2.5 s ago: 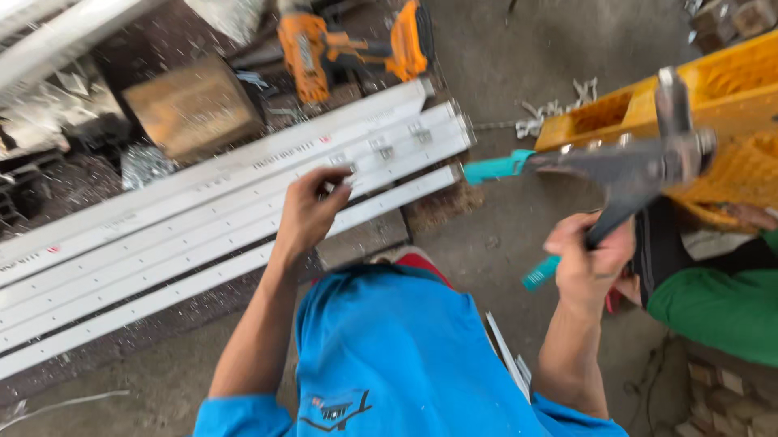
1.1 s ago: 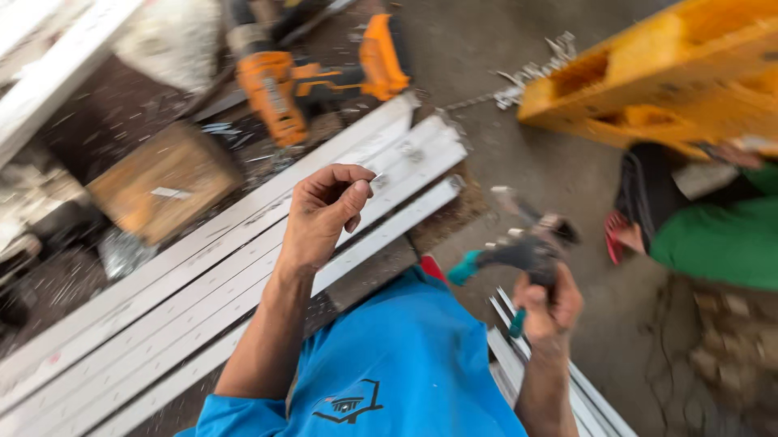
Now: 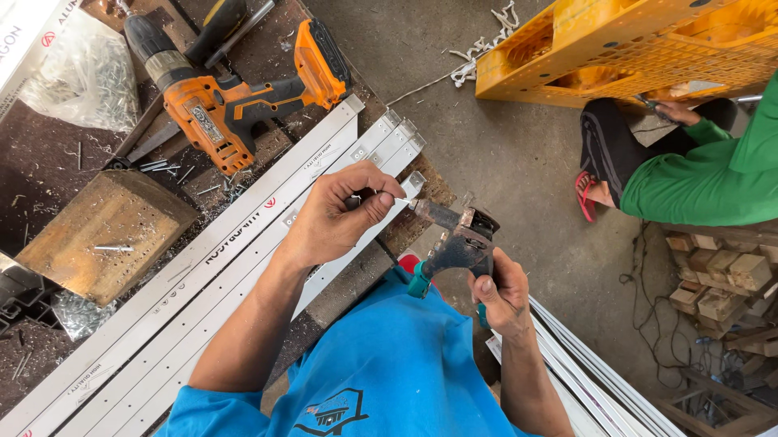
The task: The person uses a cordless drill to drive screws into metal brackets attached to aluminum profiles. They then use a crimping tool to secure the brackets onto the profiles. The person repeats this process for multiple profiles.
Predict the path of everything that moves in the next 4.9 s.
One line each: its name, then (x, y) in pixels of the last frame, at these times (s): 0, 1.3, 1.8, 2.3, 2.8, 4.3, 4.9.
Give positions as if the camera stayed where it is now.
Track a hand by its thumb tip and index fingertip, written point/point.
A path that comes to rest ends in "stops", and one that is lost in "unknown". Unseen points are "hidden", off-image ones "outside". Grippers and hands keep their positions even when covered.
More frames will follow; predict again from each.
hand rivet gun with teal grips: (456, 252) (432, 229) (457, 255) (481, 289) (481, 282) (468, 254) (477, 253)
white aluminum profile with holes: (319, 282) (319, 282) (319, 282) (319, 282) (327, 287) (331, 281) (335, 282)
small blind rivet: (401, 202) (395, 171) (424, 193) (446, 210) (444, 202) hidden hidden
left hand: (394, 200)/(400, 198) (454, 248)/(394, 162) (432, 227)/(413, 165) (408, 187)/(412, 165) (414, 179)/(422, 178) (403, 189)/(417, 190) (397, 198)/(423, 183)
right hand: (482, 283)/(469, 264) (416, 282)/(436, 225) (459, 331)/(463, 264) (479, 355)/(471, 296) (481, 348)/(474, 288) (478, 320)/(462, 272) (482, 317)/(468, 266)

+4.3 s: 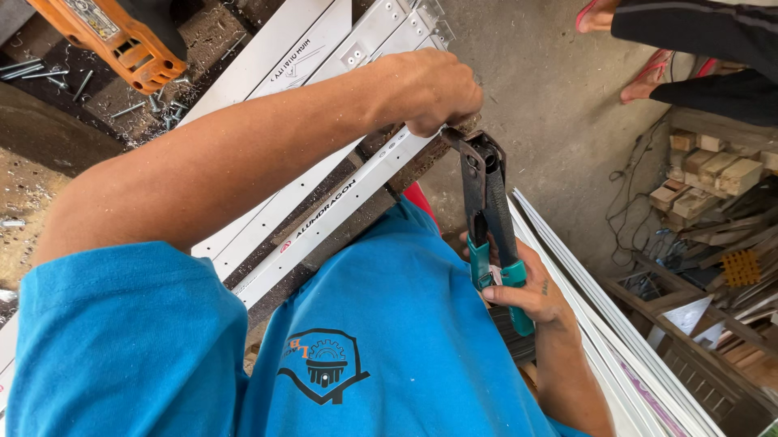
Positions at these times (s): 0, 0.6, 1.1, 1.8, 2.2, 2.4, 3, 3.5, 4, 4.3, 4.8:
hand rivet gun with teal grips: (489, 218) (500, 221) (499, 224) (501, 229) (501, 230) (501, 229) (495, 222) (482, 227) (469, 239) (473, 235) (480, 223)
white aluminum profile with holes: (316, 223) (321, 220) (320, 222) (321, 226) (323, 225) (323, 222) (321, 221) (315, 219) (305, 213) stops
left hand: (419, 123)/(436, 126) (409, 134)/(445, 116) (425, 132)/(463, 113) (422, 145)/(459, 131) (419, 130)/(465, 114) (425, 128)/(464, 113) (430, 123)/(464, 106) (440, 135)/(468, 117) (445, 129)/(457, 129) (449, 124)/(462, 126) (442, 130)/(454, 127)
right hand: (490, 297)/(477, 236) (497, 300)/(486, 231) (496, 304)/(481, 242) (497, 312)/(482, 245) (497, 313)/(482, 246) (497, 312)/(483, 245) (493, 303)/(486, 241) (470, 303)/(468, 248) (457, 326)/(465, 261) (463, 302)/(471, 261) (456, 288)/(468, 249)

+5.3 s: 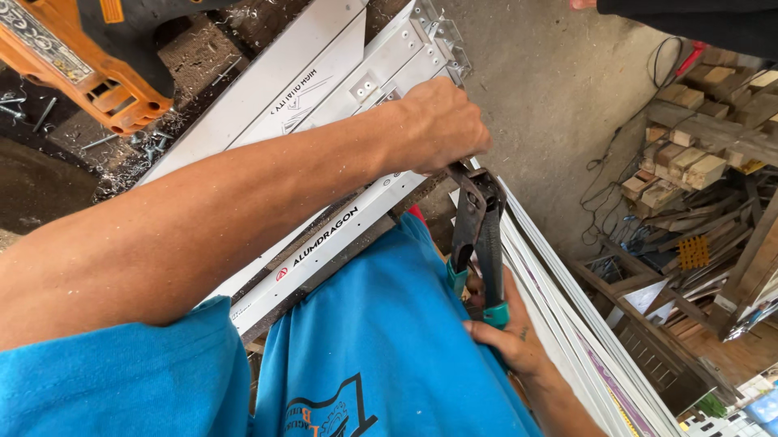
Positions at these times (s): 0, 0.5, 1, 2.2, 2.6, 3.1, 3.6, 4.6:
hand rivet gun with teal grips: (479, 245) (472, 228) (485, 249) (471, 244) (456, 231) (461, 229) (578, 214) (198, 205)
white aluminum profile with holes: (310, 251) (313, 247) (318, 247) (309, 247) (300, 238) (296, 230) (147, 374) (138, 339)
left hand: (436, 155)/(450, 150) (432, 157)/(450, 148) (432, 162)/(450, 155) (410, 168)/(433, 158) (405, 161)/(432, 148) (399, 168)/(433, 149) (376, 167)/(411, 124) (365, 170)/(359, 141)
right hand: (469, 328)/(480, 266) (453, 292)/(454, 273) (486, 335)/(516, 271) (495, 329)/(510, 262) (460, 310)/(442, 261) (447, 310)/(448, 271) (556, 292)/(563, 280) (285, 304)/(247, 293)

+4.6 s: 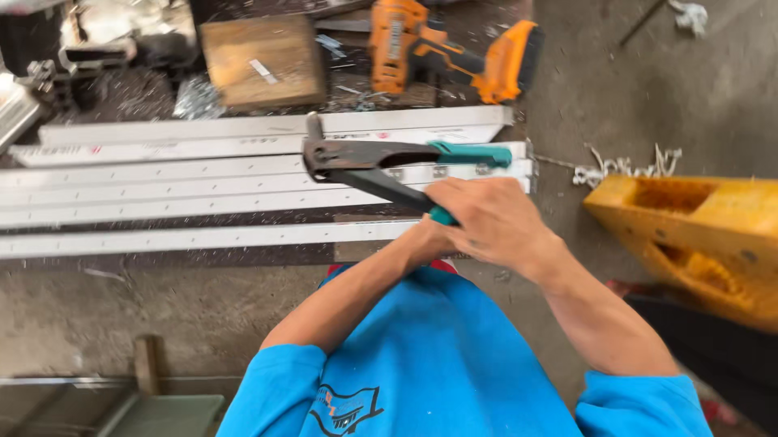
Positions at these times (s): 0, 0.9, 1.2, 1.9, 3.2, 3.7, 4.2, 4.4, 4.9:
hand rivet gun with teal grips: (383, 170) (311, 149) stops
orange cordless drill: (432, 51) (432, 51) (432, 51) (432, 51) (442, 34) (749, 339) (634, 279) (619, 267) (613, 259)
white aluminum profile with holes: (213, 237) (238, 242) (238, 242) (238, 242) (238, 242) (267, 246) (271, 248) (274, 253) (286, 243)
small metal angle bracket: hidden (505, 207) (505, 207) (505, 207) (505, 207) (519, 213) (521, 209) (516, 208) (514, 208)
left hand: (478, 227)/(489, 207) (470, 213)/(504, 194) (477, 204)/(509, 189) (478, 208)/(513, 193) (486, 206)/(527, 190) (489, 214)/(529, 201) (492, 205)/(528, 196) (494, 206)/(525, 195) (497, 200)/(527, 195)
right hand: (435, 223)/(433, 197) (455, 52)/outside (531, 155)/(537, 89) (624, 222)/(631, 177) (454, 52)/outside (682, 348)/(711, 306) (620, 318)/(614, 286) (606, 304)/(600, 274) (603, 298)/(596, 269)

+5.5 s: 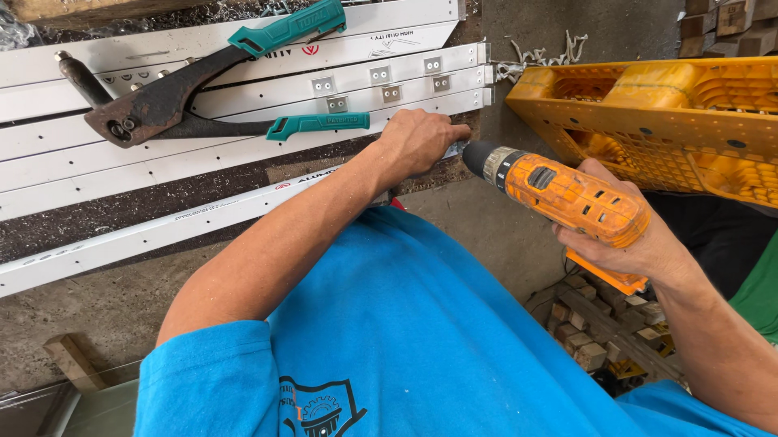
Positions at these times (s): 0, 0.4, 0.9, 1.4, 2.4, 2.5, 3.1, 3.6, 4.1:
hand rivet gun with teal grips: (188, 100) (188, 100) (188, 100) (188, 100) (188, 100) (206, 97) (605, 144) (553, 203) (545, 176)
orange cordless drill: (569, 200) (562, 202) (583, 211) outside outside stops
white aluminum profile with holes: (194, 222) (196, 222) (205, 219) (130, 239) (103, 249) (107, 244) (189, 243) stops
small metal angle bracket: (457, 148) (457, 147) (463, 149) (466, 145) hidden hidden (474, 125) stops
left hand: (433, 141)/(468, 131) (431, 142)/(470, 131) (440, 142)/(471, 135) (446, 145)/(465, 132) (449, 136)/(463, 116) (446, 138)/(461, 116) (336, 6)/(342, 7) outside outside
right hand: (557, 238)/(565, 207) (551, 239)/(564, 207) (579, 245)/(590, 205) (407, 27)/outside (238, 109)/(201, 34) (247, 159)/(174, 68) (569, 207)/(603, 99) (549, 208)/(565, 169) (533, 194)/(565, 153)

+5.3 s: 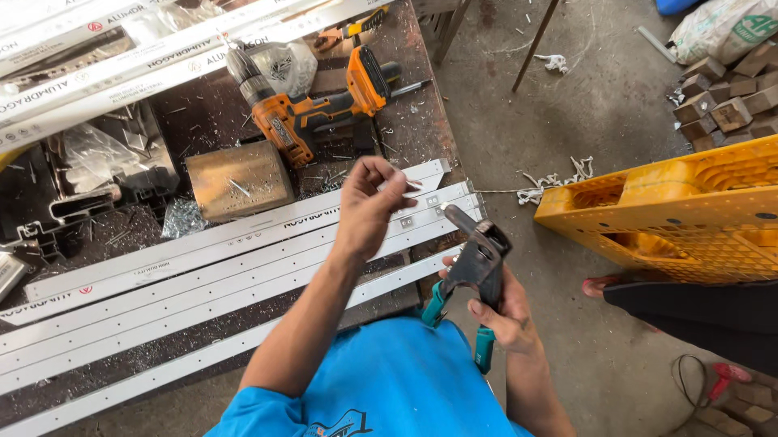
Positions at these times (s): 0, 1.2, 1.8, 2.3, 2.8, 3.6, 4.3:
hand rivet gun with teal grips: (472, 277) (508, 315) (517, 314) (517, 303) (542, 310) (534, 339) (533, 334)
white aluminum profile with holes: (225, 350) (225, 350) (225, 350) (225, 350) (225, 350) (271, 349) (266, 358)
small blind rivet: (411, 183) (475, 255) (487, 245) (496, 240) (506, 238) hidden hidden
left hand: (401, 177)/(392, 174) (468, 259)/(476, 234) (483, 248)/(480, 231) (510, 272)/(491, 227) (533, 272)/(509, 232) (460, 280)/(491, 262) (469, 269)/(490, 260)
right hand: (472, 304)/(473, 250) (515, 343)/(512, 292) (526, 351)/(526, 297) (512, 328)/(517, 290) (550, 394)/(524, 319) (541, 406)/(525, 347) (531, 383)/(525, 369)

